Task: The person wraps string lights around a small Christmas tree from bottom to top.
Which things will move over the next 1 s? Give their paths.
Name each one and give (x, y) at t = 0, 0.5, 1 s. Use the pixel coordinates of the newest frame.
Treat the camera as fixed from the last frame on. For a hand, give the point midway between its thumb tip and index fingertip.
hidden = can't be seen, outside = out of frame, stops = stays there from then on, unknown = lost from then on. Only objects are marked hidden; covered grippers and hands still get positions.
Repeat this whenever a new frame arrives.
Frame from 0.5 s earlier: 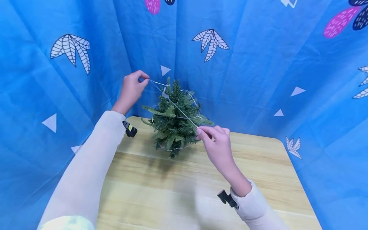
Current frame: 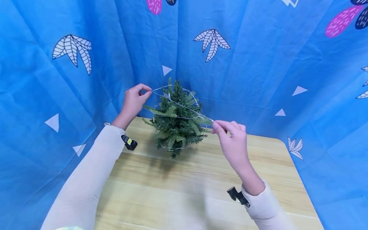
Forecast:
thin white string lights: (182, 105) (188, 98) (188, 104)
left hand: (149, 90) (156, 93) (156, 94)
right hand: (210, 125) (231, 106) (222, 100)

